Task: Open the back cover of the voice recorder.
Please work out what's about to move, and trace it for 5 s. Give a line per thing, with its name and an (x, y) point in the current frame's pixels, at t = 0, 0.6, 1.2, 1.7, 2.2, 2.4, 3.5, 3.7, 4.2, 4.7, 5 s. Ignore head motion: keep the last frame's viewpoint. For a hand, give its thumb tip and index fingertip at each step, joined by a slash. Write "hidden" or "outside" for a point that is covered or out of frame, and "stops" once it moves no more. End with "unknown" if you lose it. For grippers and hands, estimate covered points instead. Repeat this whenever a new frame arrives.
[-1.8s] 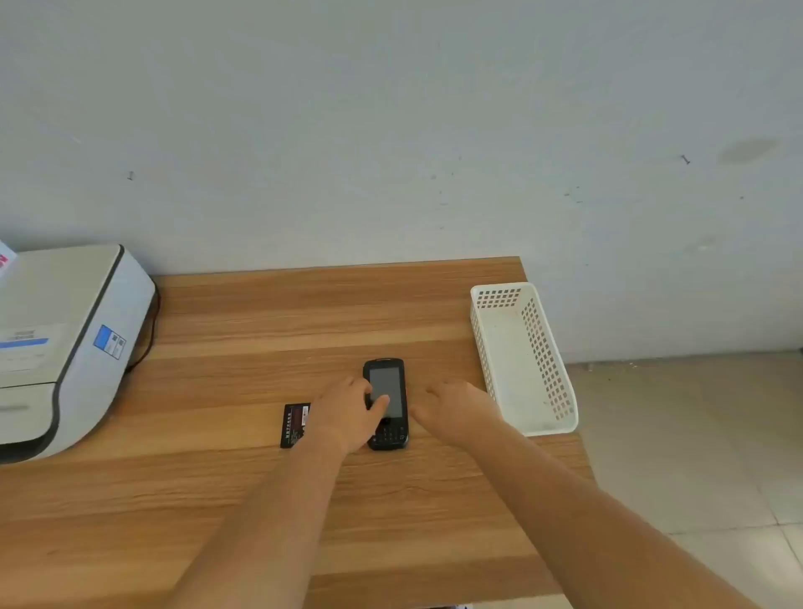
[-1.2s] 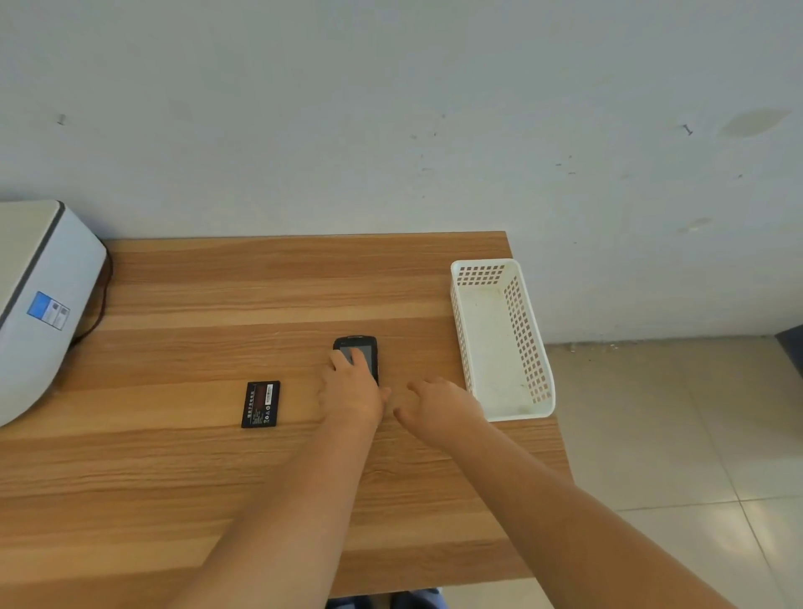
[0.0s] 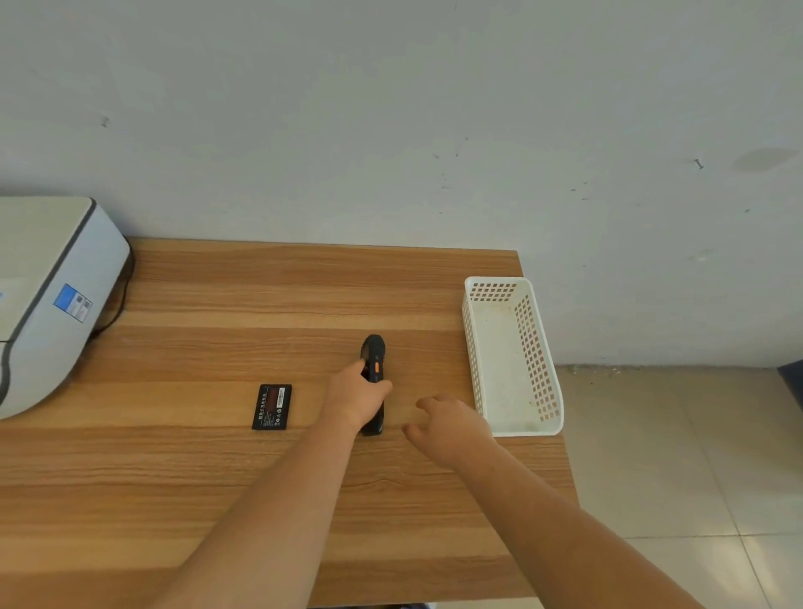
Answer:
black handheld voice recorder: (373, 384) (358, 386) stops
left hand: (388, 382)/(382, 374) (373, 380)/(356, 374) (381, 397)/(345, 377) (377, 394)/(348, 377) (329, 376)/(314, 357) (326, 387)/(316, 365) (345, 363)/(349, 358) (346, 361)/(350, 356) (346, 362)/(347, 363) stops
right hand: (405, 422)/(420, 400) (398, 415)/(412, 392) (406, 411)/(419, 394) (395, 409)/(409, 393) (381, 385)/(394, 375) (375, 388)/(389, 381) (377, 362)/(376, 362) stops

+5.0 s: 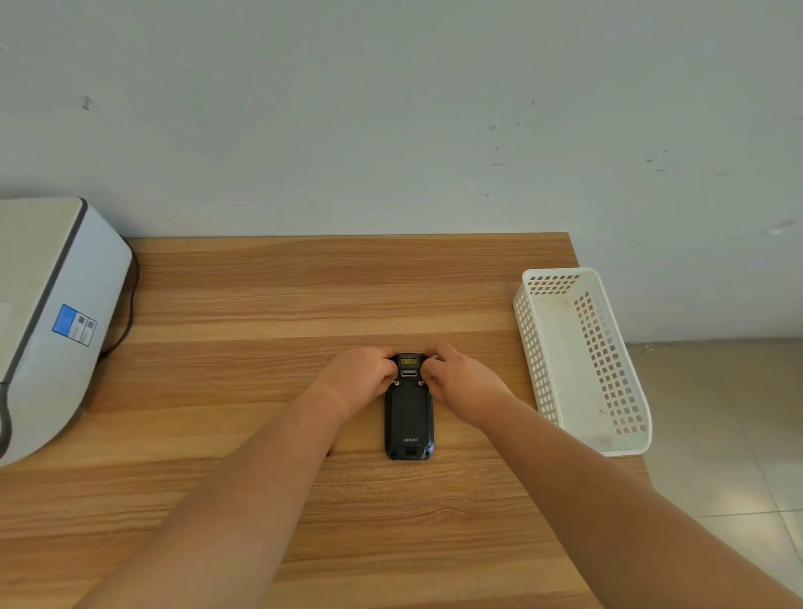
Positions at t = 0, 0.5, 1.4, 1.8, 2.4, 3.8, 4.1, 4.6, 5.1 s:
left hand: (392, 374)/(390, 377) (392, 375)/(393, 378) (391, 375)/(397, 367) (390, 375)/(397, 369) (390, 377)/(396, 368) (410, 446)/(382, 404) (412, 440)/(383, 398) (406, 398)/(391, 371) (403, 398)/(390, 372)
right hand: (425, 374)/(425, 371) (425, 377)/(427, 371) (426, 376)/(430, 373) (425, 372)/(429, 370) (425, 368)/(423, 366) (396, 397)/(413, 380) (415, 386)/(420, 365) (428, 383)/(427, 379) (430, 382)/(425, 378)

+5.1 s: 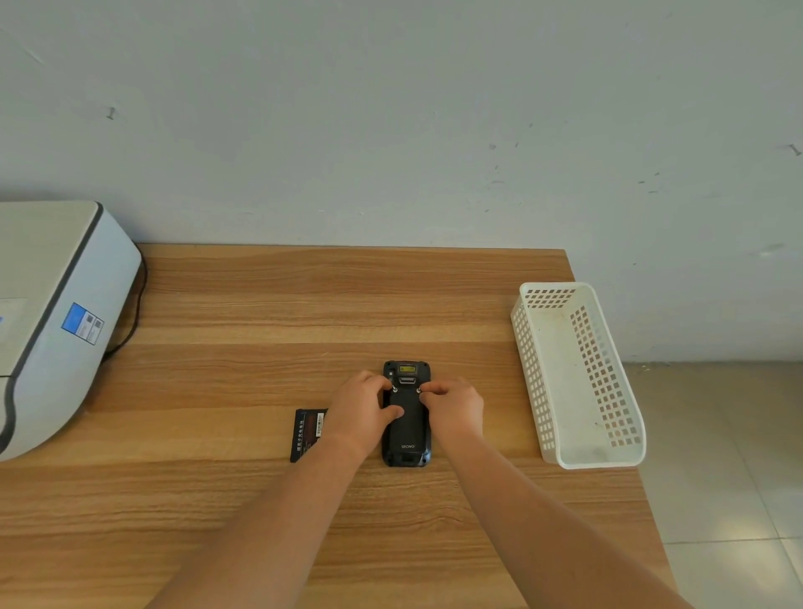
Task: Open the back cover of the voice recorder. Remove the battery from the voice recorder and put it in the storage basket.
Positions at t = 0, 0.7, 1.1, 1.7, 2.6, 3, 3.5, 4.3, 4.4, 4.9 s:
black back cover: (406, 424) (408, 424) (408, 425) (404, 425) (398, 419) (396, 413) (455, 401) (477, 428) (478, 428) (486, 430)
left hand: (401, 404)/(389, 379) (399, 402)/(393, 379) (399, 402)/(392, 377) (412, 455)/(383, 407) (360, 447)/(357, 415) (357, 429)/(346, 416) (378, 416)/(362, 408) (394, 421)/(381, 406) (395, 420)/(381, 404) (380, 422)/(366, 406)
right hand: (428, 390)/(423, 386) (428, 389)/(424, 384) (427, 388)/(423, 384) (405, 394)/(408, 379) (380, 418)/(408, 381) (383, 414)/(410, 379) (439, 397)/(459, 368) (458, 426)/(479, 387) (457, 421)/(480, 387) (412, 417)/(422, 378)

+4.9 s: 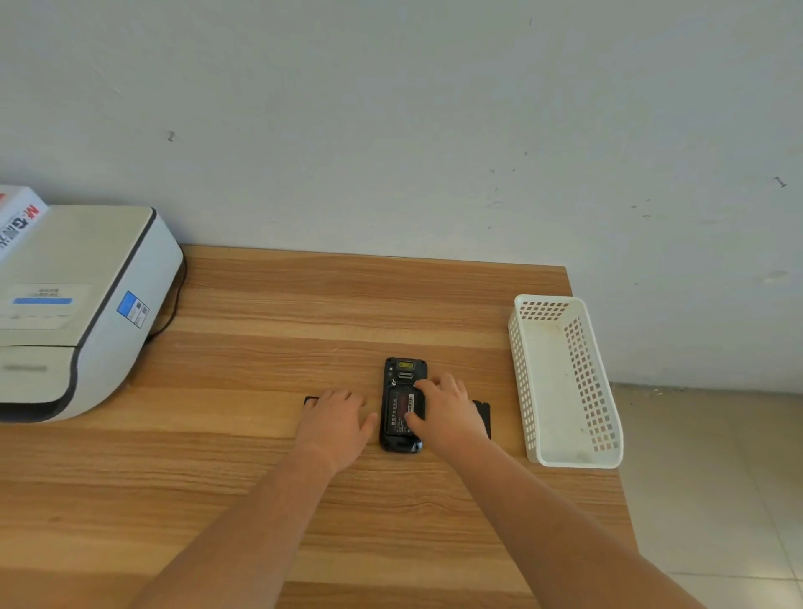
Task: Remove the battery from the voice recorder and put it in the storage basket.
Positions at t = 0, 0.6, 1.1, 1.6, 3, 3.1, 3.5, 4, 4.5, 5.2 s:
black labeled battery: (401, 412) (399, 412) (398, 412) (398, 408) (550, 361) (563, 364) (557, 386) (546, 408) stops
black labeled battery: (311, 403) (311, 403) (311, 403) (311, 403) (311, 403) (311, 403) (311, 403) (311, 403) (315, 411) (319, 422)
left hand: (377, 410)/(367, 397) (359, 409)/(349, 402) (352, 412)/(342, 410) (349, 409)/(340, 408) (386, 403)/(375, 393) (389, 404)/(377, 396) (388, 411)/(375, 401) (385, 413)/(371, 403) (386, 404)/(373, 396) (323, 410)/(315, 400)
right hand: (407, 409)/(419, 375) (399, 425)/(402, 391) (398, 425)/(401, 389) (380, 412)/(403, 391) (536, 367)/(559, 342) (547, 372)/(570, 346) (546, 396)/(563, 370) (538, 406)/(551, 389) (537, 363)/(553, 347) (440, 406)/(450, 378)

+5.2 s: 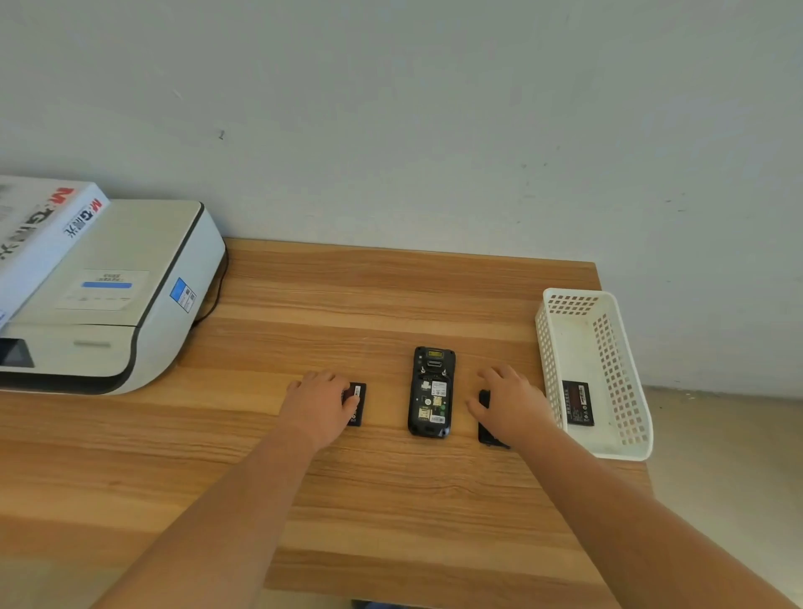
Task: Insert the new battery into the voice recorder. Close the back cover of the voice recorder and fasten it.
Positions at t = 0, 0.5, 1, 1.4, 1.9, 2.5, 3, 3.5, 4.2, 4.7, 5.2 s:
black labeled battery: (353, 403) (350, 403) (349, 404) (396, 380) (431, 399) stops
left hand: (356, 392)/(347, 384) (356, 417)/(354, 380) (343, 423)/(353, 380) (396, 401)/(402, 358) (429, 415)/(437, 377) (432, 412)/(437, 380) (423, 403)/(423, 367) (422, 402)/(417, 377) (417, 398)/(398, 389) (409, 405)/(395, 403) (411, 401)/(405, 405)
right hand: (469, 393)/(477, 367) (471, 401)/(483, 380) (470, 405)/(482, 383) (480, 403)/(490, 382) (492, 401)/(501, 380) (487, 400)/(493, 382) (445, 405)/(449, 376) (440, 407)/(445, 382) (502, 432)/(499, 388) (506, 432)/(498, 391) (500, 395)/(489, 383)

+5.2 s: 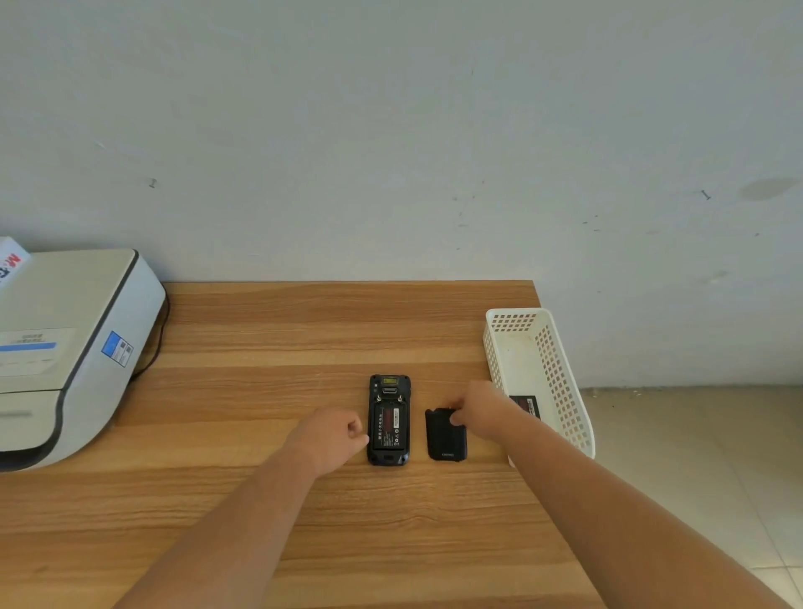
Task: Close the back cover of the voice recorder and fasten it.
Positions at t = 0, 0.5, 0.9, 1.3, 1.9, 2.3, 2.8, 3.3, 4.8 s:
black back cover: (445, 434) (385, 400) (382, 399) (384, 414) (384, 422) (385, 426) stops
left hand: (366, 435)/(361, 440) (374, 395)/(370, 396) (373, 396)/(369, 398) (375, 409)/(371, 408) (376, 418)/(371, 415) (376, 421)/(369, 420) (377, 426)/(369, 425) (378, 406)/(364, 397) (383, 413)/(378, 396)
right hand: (453, 418)/(443, 407) (405, 385)/(389, 375) (398, 399)/(395, 376) (398, 413)/(397, 390) (400, 421)/(397, 397) (398, 421)/(397, 394) (398, 423)/(397, 396) (399, 410)/(413, 405) (401, 416)/(412, 395)

